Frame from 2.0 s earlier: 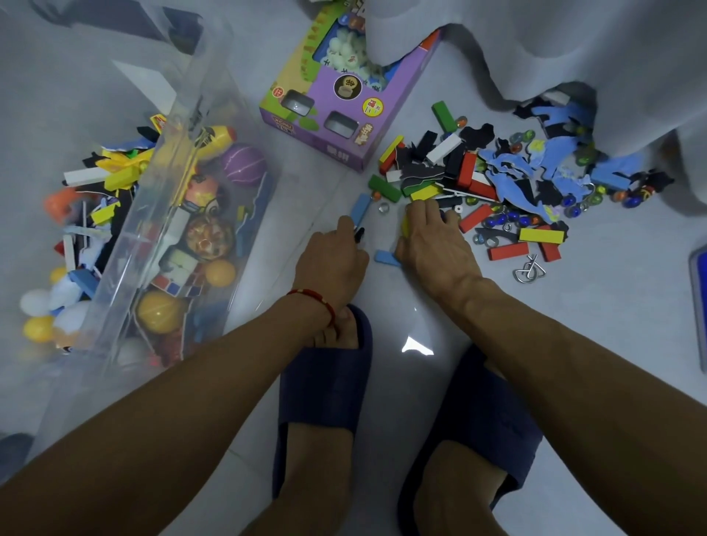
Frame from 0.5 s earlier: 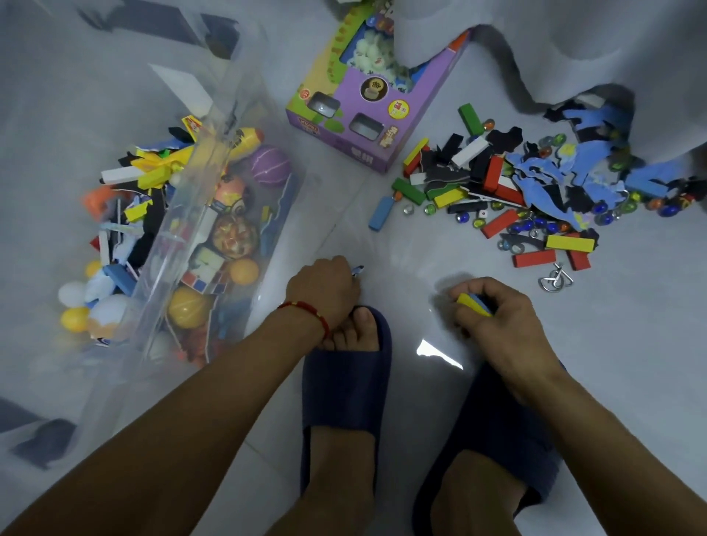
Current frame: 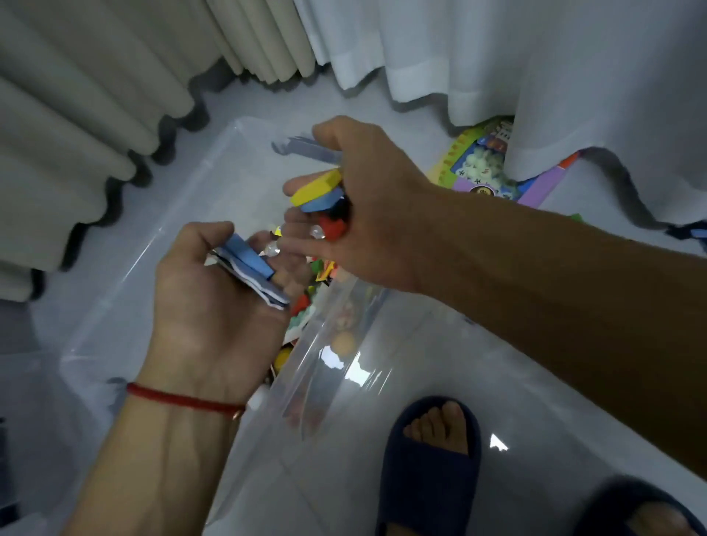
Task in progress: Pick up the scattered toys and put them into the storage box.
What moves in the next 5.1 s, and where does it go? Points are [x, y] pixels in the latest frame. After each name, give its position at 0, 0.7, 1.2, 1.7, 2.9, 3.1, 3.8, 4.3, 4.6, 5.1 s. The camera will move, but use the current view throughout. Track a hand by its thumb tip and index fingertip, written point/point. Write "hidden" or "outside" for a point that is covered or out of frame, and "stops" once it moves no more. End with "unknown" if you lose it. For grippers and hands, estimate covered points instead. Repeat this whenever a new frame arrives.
handful of black and white pieces: [554, 274] [554, 274] [589, 263] [586, 275] [349, 175] [266, 256] hidden hidden hidden hidden
handful of blue and black puzzle pieces: [660, 302] [660, 302] [650, 282] [638, 295] [430, 145] [315, 199] hidden hidden hidden hidden
red block: [613, 340] [613, 340] [613, 340] [613, 340] [613, 340] [610, 340] [596, 339] [639, 327] [660, 342] [660, 342]
left hand: [239, 230]/[280, 227] [553, 317]/[561, 284] [592, 305]/[602, 251] [585, 302]/[600, 263] [349, 159]/[321, 139] [261, 223]/[257, 216] [498, 326]/[485, 293] [530, 321]/[504, 281] [518, 310]/[510, 286] [501, 307]/[503, 298]
right hand: [308, 142]/[289, 187] [655, 356]/[664, 319] [622, 304]/[633, 271] [644, 314]/[643, 281] [418, 136]/[408, 134] [322, 180]/[326, 201] [575, 364]/[595, 336] [575, 352]/[576, 351] [580, 342]/[581, 343] [621, 371]/[611, 362]

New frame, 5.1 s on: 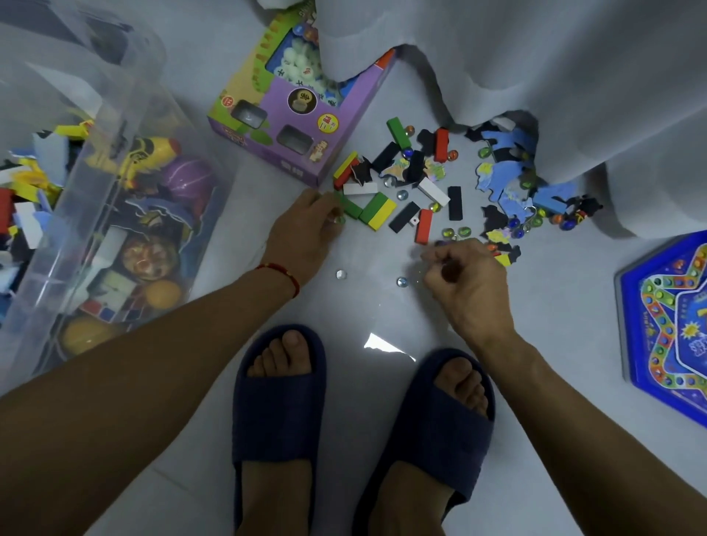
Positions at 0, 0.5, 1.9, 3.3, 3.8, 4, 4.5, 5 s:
green block: [373, 207] [373, 207] [373, 207] [363, 236] [351, 227] [357, 222] [384, 217] [384, 217]
yellow block: [382, 214] [382, 214] [382, 214] [366, 248] [349, 240] [352, 235] [358, 234] [371, 249]
black block: [404, 217] [404, 217] hidden hidden hidden hidden [482, 208] [454, 234]
black block: [455, 202] [455, 202] [455, 202] [455, 202] [442, 215] [442, 214] [499, 214] [446, 251]
white block: [433, 191] [433, 191] [433, 191] hidden hidden hidden [493, 227] hidden
left hand: [335, 224]/[335, 215] [315, 261]/[314, 256] [283, 207]/[289, 167] [365, 258]/[343, 241] [342, 249]/[334, 234] [348, 234]/[336, 215] [339, 232]/[337, 220] [361, 241]/[356, 228]
right hand: [429, 265]/[423, 259] [360, 296]/[362, 287] [374, 227]/[372, 209] [457, 185]/[455, 179] [450, 205]/[453, 210] [435, 206]/[459, 201] [491, 193]/[479, 208] [440, 232]/[434, 206]

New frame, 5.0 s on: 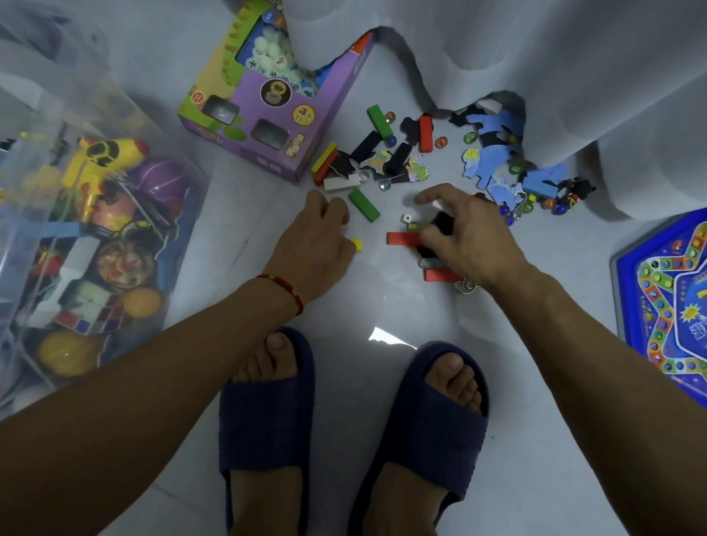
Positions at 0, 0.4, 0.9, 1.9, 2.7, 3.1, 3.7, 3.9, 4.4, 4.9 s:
yellow block: [356, 244] [367, 220] hidden hidden hidden hidden hidden hidden hidden hidden
red block: [403, 239] [401, 228] [407, 213] hidden hidden hidden hidden hidden hidden hidden
black block: [431, 243] [428, 228] [424, 211] hidden hidden hidden hidden hidden hidden hidden
bunch of yellow, red and white blocks: [327, 165] [327, 165] [327, 165] [327, 165] [311, 170] [303, 172] [317, 205] [313, 201] outside hidden
bunch of blue and black flat pieces: hidden hidden hidden hidden hidden hidden [429, 156] [441, 150] outside hidden
left hand: [344, 237]/[339, 224] [359, 229]/[359, 203] [347, 235]/[342, 220] outside [358, 194]/[345, 151] [346, 193]/[339, 182] [332, 191]/[330, 192] [325, 184]/[326, 192] outside outside
right hand: [425, 223]/[417, 196] [407, 233]/[402, 212] [408, 219]/[408, 204] outside [382, 186]/[378, 150] [394, 181]/[400, 169] [422, 158]/[427, 154] [440, 154]/[439, 168] outside outside

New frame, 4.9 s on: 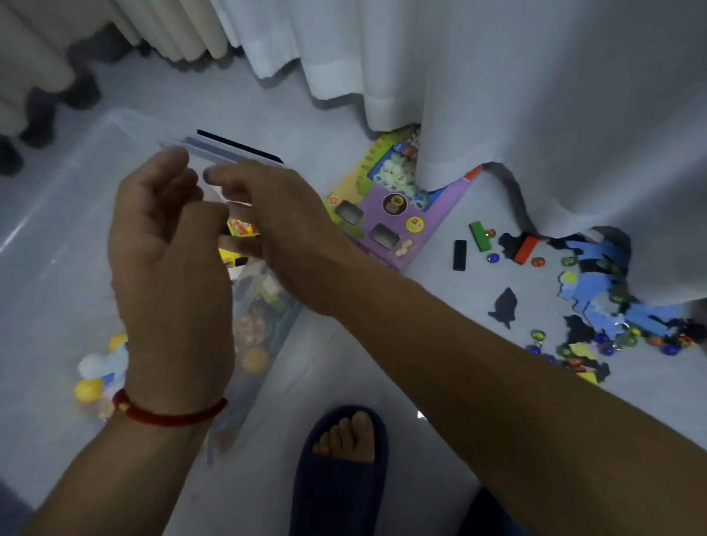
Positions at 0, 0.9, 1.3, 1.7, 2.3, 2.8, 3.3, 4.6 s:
yellow block: [589, 377] [589, 377] [558, 380] [563, 366] [498, 372] [421, 356] stops
red block: [533, 391] [533, 391] [533, 391] [524, 369] [521, 370] stops
left hand: [205, 203]/[189, 165] [444, 368]/[459, 384] [484, 377]/[494, 389] [494, 364]/[495, 372] [477, 358]/[507, 372] [404, 345]/[409, 360] [276, 409]/[281, 437] [288, 469]/[297, 471]
right hand: [230, 180]/[210, 184] [485, 384]/[483, 369] [525, 389]/[542, 344] [538, 370]/[543, 348] [490, 373]/[488, 356] [472, 362]/[466, 352] [438, 373]/[433, 366] [417, 414]/[412, 404]

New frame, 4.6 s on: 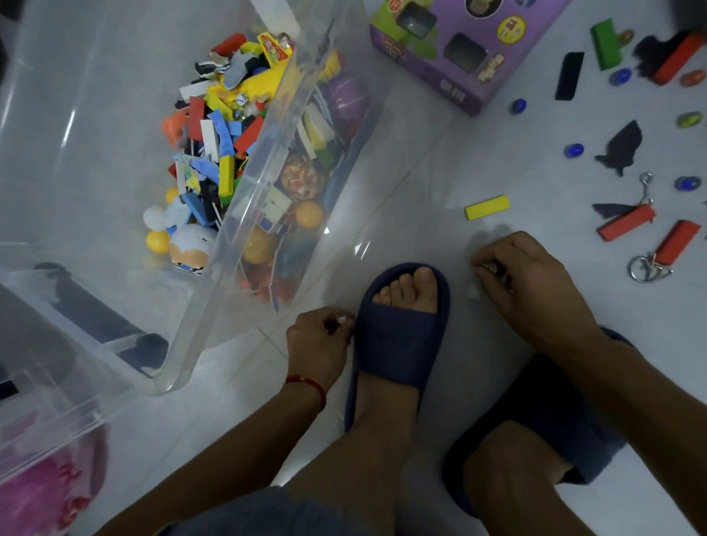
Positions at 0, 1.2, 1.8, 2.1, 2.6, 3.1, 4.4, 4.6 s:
yellow block: [487, 207] [426, 227] [445, 205] [446, 206] [451, 215] [467, 217] [352, 109] [352, 109]
red block: [626, 222] [626, 222] [626, 222] [626, 222] [626, 222] [626, 222] [626, 222] [640, 217]
black fish-shaped piece: [621, 147] [621, 147] [603, 155] [595, 158] [581, 164] [593, 142] hidden hidden
left hand: [347, 318]/[356, 319] [439, 205]/[456, 216] [446, 170]/[484, 173] [447, 167]/[487, 172] [456, 175]/[492, 184] [490, 167]/[523, 168] [641, 243]/[640, 185] [651, 226]/[642, 184]
right hand: [486, 272]/[480, 261] [417, 222]/[435, 220] [562, 118]/[559, 96] [621, 113]/[613, 113] [593, 147]/[613, 133] [613, 116]/[586, 135] [634, 249]/[704, 231] [650, 248]/[693, 224]

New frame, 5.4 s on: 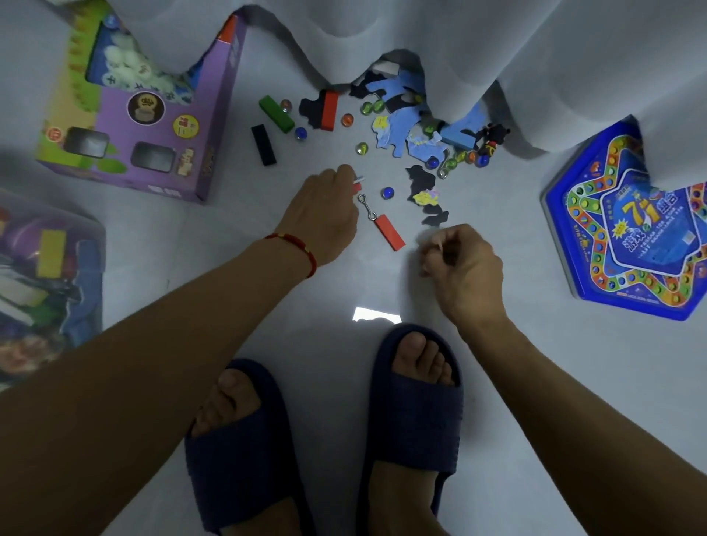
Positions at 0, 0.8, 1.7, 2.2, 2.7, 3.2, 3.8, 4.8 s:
red block: [357, 188] [366, 209] hidden hidden hidden hidden hidden hidden
red block: [389, 232] [420, 232] hidden hidden hidden hidden hidden hidden
black and yellow puzzle pieces: [423, 190] [423, 190] [423, 190] [423, 190] [417, 218] [406, 241] outside hidden
blue marble: [387, 192] [387, 192] [387, 192] [387, 192] [385, 212] [384, 232] hidden hidden
left hand: [348, 198]/[348, 187] [364, 212]/[354, 202] outside [279, 224]/[278, 174] [383, 209]/[387, 194] [399, 243]/[394, 231] outside [329, 289]/[337, 269]
right hand: [435, 248]/[432, 244] [412, 232]/[417, 235] unknown

